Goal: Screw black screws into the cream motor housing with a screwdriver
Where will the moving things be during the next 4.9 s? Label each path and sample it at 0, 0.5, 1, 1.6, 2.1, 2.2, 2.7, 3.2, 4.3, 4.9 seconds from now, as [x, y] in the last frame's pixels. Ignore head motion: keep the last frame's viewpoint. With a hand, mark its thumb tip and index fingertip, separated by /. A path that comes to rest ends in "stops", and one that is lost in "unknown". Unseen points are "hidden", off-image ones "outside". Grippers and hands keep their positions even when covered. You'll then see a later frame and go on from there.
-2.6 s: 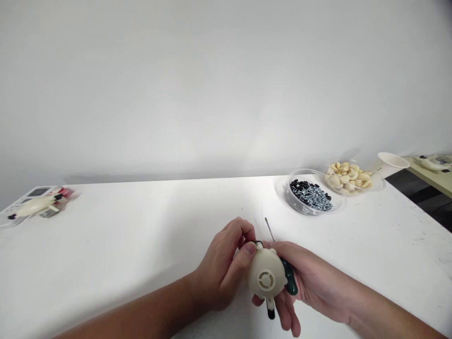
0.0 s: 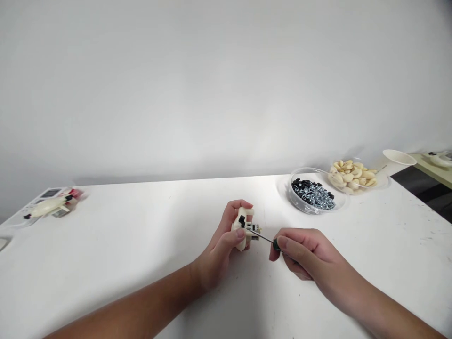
cream motor housing: [245, 229] [244, 229] [248, 229] [251, 235] [250, 231] [248, 229] [250, 231] [249, 232] [245, 237] [244, 241]
green-handled screwdriver: [276, 245] [275, 244] [283, 245] [292, 249] [289, 242] [286, 240] [281, 239] [287, 241] [289, 246] [291, 248]
left hand: [245, 229]/[250, 210] [243, 229]/[250, 211] [249, 233]/[255, 213] [254, 240]/[259, 230] [252, 231]/[257, 226] [250, 229]/[254, 224] [253, 231]/[258, 227] [252, 229]/[257, 226] [249, 246]/[256, 231] [255, 260]/[258, 233]
right hand: [276, 237]/[273, 265] [274, 236]/[272, 265] [280, 234]/[281, 265] [283, 251]/[294, 268] [282, 246]/[284, 248] [276, 246]/[281, 247] [276, 231]/[290, 261] [280, 243]/[286, 255] [277, 243]/[289, 266] [283, 255]/[286, 258]

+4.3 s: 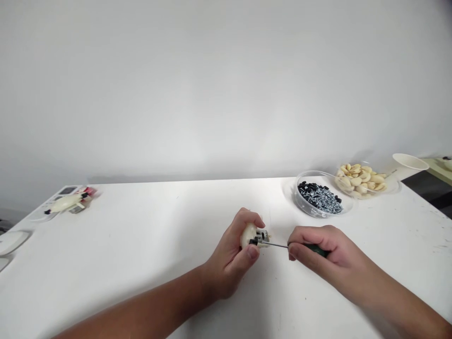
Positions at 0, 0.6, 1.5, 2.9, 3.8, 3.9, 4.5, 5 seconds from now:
left hand: [257, 246]/[263, 231] [263, 260]/[266, 233] [254, 249]/[263, 230] [255, 244]/[263, 232] [258, 251]/[267, 236] [255, 246]/[264, 233] [256, 247]/[264, 233] [260, 250]/[267, 237]
right hand: [285, 244]/[296, 267] [290, 256]/[294, 259] [288, 259]/[295, 255] [289, 253]/[309, 277] [296, 247]/[315, 273] [293, 250]/[305, 268] [292, 254]/[296, 250] [293, 251]/[298, 246]

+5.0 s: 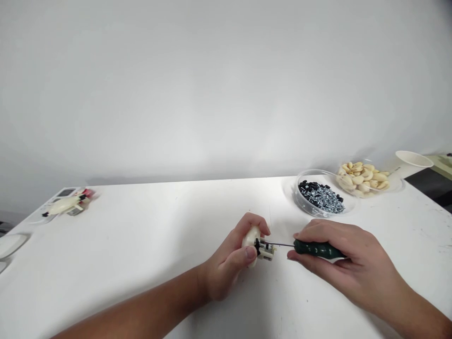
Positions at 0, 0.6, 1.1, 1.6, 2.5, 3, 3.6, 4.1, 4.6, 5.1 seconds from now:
cream motor housing: [257, 245] [257, 244] [258, 248] [258, 251] [260, 255] [257, 247] [255, 243] [253, 236] [260, 245] [270, 261]
green-handled screwdriver: [303, 248] [306, 249] [303, 250] [303, 254] [300, 262] [302, 251] [308, 244] [302, 251] [298, 254] [296, 259]
left hand: [259, 252]/[266, 238] [266, 256]/[267, 241] [269, 262]/[270, 245] [269, 266]/[269, 246] [275, 278]/[274, 251] [269, 264]/[269, 244] [266, 258]/[268, 238] [260, 249]/[262, 231] [270, 263]/[271, 240] [274, 265]/[280, 254]
right hand: [293, 253]/[298, 247] [293, 257]/[300, 252] [292, 251]/[313, 269] [293, 261]/[297, 257] [288, 243]/[308, 278] [290, 257]/[306, 265] [291, 251]/[305, 257] [294, 259]/[301, 263] [278, 259]/[274, 244] [277, 264]/[278, 257]

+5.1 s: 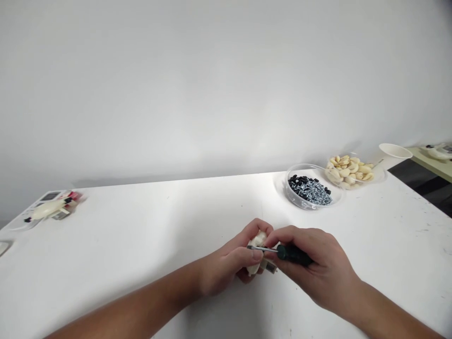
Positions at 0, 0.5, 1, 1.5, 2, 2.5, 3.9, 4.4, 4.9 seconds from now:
cream motor housing: [259, 255] [259, 259] [259, 257] [259, 256] [246, 238] [245, 236] [244, 232] [244, 237] [242, 232]
green-handled screwdriver: [283, 251] [284, 248] [283, 247] [282, 258] [291, 233] [290, 243] [299, 240] [294, 224] [284, 233]
left hand: [263, 259]/[269, 247] [264, 256]/[270, 249] [263, 259]/[269, 251] [272, 272]/[273, 258] [258, 246]/[256, 231] [255, 245]/[254, 231] [252, 240]/[251, 226] [257, 247]/[253, 231] [253, 239]/[250, 226]
right hand: [266, 257]/[266, 251] [266, 254]/[266, 250] [266, 255]/[264, 254] [268, 260]/[268, 256] [285, 241]/[287, 239] [287, 249]/[283, 242] [285, 232]/[292, 253] [286, 226]/[286, 235] [283, 234]/[288, 243]

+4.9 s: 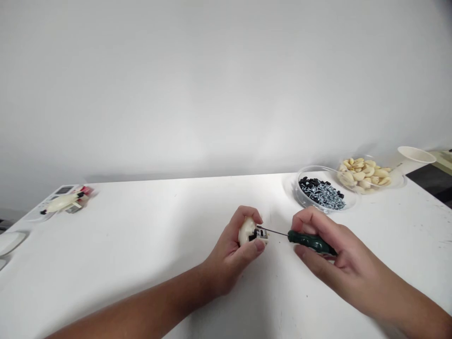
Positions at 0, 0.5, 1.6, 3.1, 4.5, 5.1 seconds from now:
left hand: [264, 242]/[260, 228] [260, 236]/[258, 225] [263, 241]/[259, 228] [264, 246]/[262, 232] [258, 235]/[260, 229] [264, 244]/[261, 231]
right hand: [295, 238]/[300, 248] [296, 247]/[298, 248] [295, 251]/[292, 240] [291, 245]/[288, 239] [289, 247]/[295, 245] [294, 247]/[295, 239]

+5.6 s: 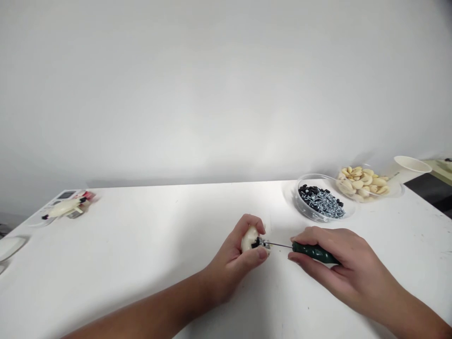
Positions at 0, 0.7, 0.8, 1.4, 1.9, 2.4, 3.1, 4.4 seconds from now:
left hand: [266, 252]/[261, 239] [265, 256]/[263, 242] [265, 256]/[263, 242] [266, 257]/[265, 244] [267, 260]/[264, 245] [260, 259]/[264, 244] [254, 245]/[260, 235] [263, 255]/[264, 242]
right hand: [295, 256]/[294, 251] [295, 259]/[297, 251] [295, 260]/[296, 252] [295, 259]/[296, 255] [295, 258]/[296, 254] [295, 255]/[297, 249] [285, 254]/[288, 252] [289, 260]/[292, 254]

